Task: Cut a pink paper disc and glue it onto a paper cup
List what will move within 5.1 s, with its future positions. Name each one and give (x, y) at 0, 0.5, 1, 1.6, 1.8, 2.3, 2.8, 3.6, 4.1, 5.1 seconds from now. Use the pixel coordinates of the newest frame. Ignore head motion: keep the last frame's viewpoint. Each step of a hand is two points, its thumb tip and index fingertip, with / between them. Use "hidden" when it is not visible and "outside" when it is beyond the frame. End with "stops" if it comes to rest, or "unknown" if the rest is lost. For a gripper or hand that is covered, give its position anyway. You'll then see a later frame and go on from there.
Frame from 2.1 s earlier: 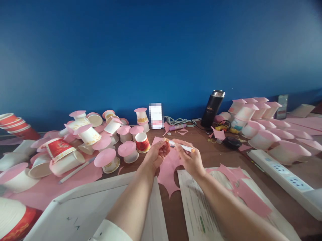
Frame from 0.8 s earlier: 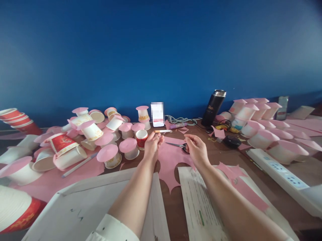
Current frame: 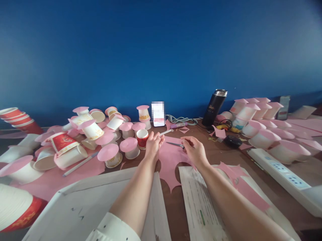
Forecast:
black-handled scissors: (179, 145) (179, 145) (179, 145) (182, 144) (181, 144) (182, 144) (192, 140) (188, 140) stops
pink paper sheet with scalloped cut edge: (171, 157) (171, 157) (171, 157) (171, 157) (171, 157) (171, 157) (172, 150) (172, 151) (170, 151) (167, 153)
left hand: (161, 137)/(153, 130) (166, 138)/(166, 133) (169, 134)/(174, 130) (167, 159)/(170, 160) (168, 160)/(170, 162) (168, 160)/(170, 162) (168, 161)/(170, 164) (168, 161)/(170, 161) (186, 175)/(186, 175) (195, 182)/(193, 182)
right hand: (183, 140)/(181, 139) (181, 144)/(178, 144) (180, 145)/(178, 145) (184, 147)/(183, 144) (184, 147)/(183, 143) (185, 148)/(183, 144) (192, 144)/(193, 140) (183, 153)/(181, 150) (182, 136)/(181, 140) unknown

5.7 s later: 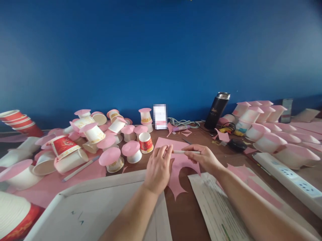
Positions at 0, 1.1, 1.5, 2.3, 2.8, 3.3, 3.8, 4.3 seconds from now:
white marker with orange ends: (185, 152) (191, 147) (190, 147) (199, 143) (198, 143) (199, 144) (197, 144) (190, 147)
red and white paper cup: (146, 143) (146, 143) (148, 142) (168, 144) (171, 152) (171, 156) stops
left hand: (172, 157)/(173, 145) (151, 157)/(150, 158) (146, 140)/(143, 135) (171, 142)/(165, 133) (177, 152)/(172, 140) (177, 155)/(172, 142) stops
right hand: (185, 151)/(182, 150) (190, 139)/(188, 146) (189, 140)/(188, 149) (199, 136)/(193, 143) (199, 137)/(194, 142) (200, 137)/(196, 142) (197, 139)/(193, 144) (187, 146)/(186, 154)

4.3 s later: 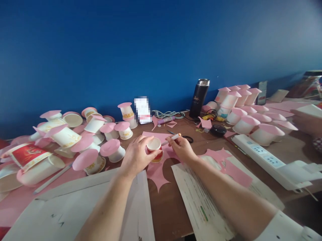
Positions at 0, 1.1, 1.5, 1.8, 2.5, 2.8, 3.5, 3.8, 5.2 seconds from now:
white marker with orange ends: (172, 139) (172, 146) (170, 146) (172, 146) (170, 158) (167, 162) (157, 170) (152, 171) (156, 131)
right hand: (168, 138)/(169, 146) (169, 147)/(168, 150) (166, 146)/(163, 147) (168, 146)/(167, 148) (169, 158)/(167, 160) (165, 163)/(163, 167) (157, 170)/(152, 166) (156, 168)/(151, 165) (151, 135)/(155, 138)

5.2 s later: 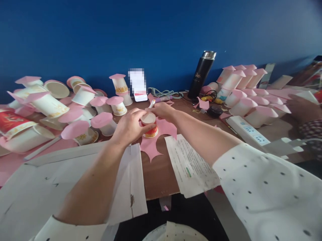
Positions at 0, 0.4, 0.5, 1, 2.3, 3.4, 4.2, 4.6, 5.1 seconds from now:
white marker with orange ends: (151, 106) (143, 108) (143, 108) (145, 107) (175, 113) (183, 110) (173, 115) (168, 118) (166, 121)
red and white paper cup: (149, 125) (149, 124) (149, 124) (149, 124) (149, 124) (169, 97) stops
left hand: (155, 123)/(150, 113) (154, 122)/(150, 114) (154, 122)/(150, 114) (155, 122)/(150, 112) (153, 121)/(149, 110) (166, 95)/(156, 86) (133, 130)/(130, 134) (140, 128)/(140, 128) (146, 130)/(151, 127)
right hand: (146, 110)/(150, 114) (144, 116)/(145, 118) (144, 116)/(145, 117) (146, 115)/(148, 115) (172, 110)/(174, 118) (178, 108)/(175, 109) (169, 116)/(166, 111) (166, 118)/(161, 117) (165, 120)/(162, 124)

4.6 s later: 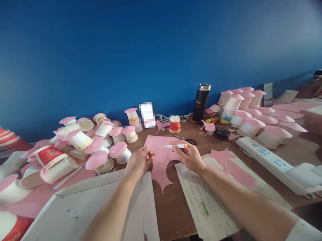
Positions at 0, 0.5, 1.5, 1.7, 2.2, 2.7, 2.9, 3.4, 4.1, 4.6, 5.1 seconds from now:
white marker with orange ends: (175, 147) (174, 149) (172, 150) (171, 144) (196, 132) stops
black-handled scissors: (184, 139) (184, 139) (184, 139) (184, 139) (184, 139) (186, 143) (187, 144) (182, 142) (179, 134) (177, 146) (176, 151)
pink paper sheet with scalloped cut edge: (163, 153) (163, 153) (163, 153) (163, 153) (165, 153) (165, 153) (166, 152) (160, 147) (149, 135) (147, 136) (148, 132)
left hand: (151, 156)/(151, 156) (156, 157)/(160, 155) (160, 157)/(160, 157) (161, 154)/(160, 154) (150, 151)/(151, 145) (153, 151)/(146, 147) (152, 151)/(148, 151) (149, 145)/(147, 147) (143, 139)/(140, 136) (140, 139)/(138, 136) (139, 138)/(136, 136)
right hand: (173, 147)/(169, 145) (173, 149)/(170, 152) (169, 150)/(165, 150) (170, 150)/(172, 150) (195, 128)/(194, 131) (190, 143)/(188, 139) (190, 145)/(189, 141) (184, 143)/(183, 140) (183, 140)/(179, 135) (177, 148)/(176, 153) (175, 156)/(173, 157)

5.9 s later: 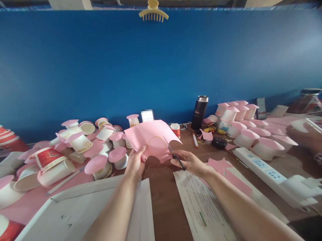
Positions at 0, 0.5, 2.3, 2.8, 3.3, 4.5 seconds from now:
black-handled scissors: (175, 155) (174, 154) (173, 151) (168, 154) stops
left hand: (146, 146)/(143, 143) (147, 146)/(143, 140) (155, 148)/(152, 153) unknown

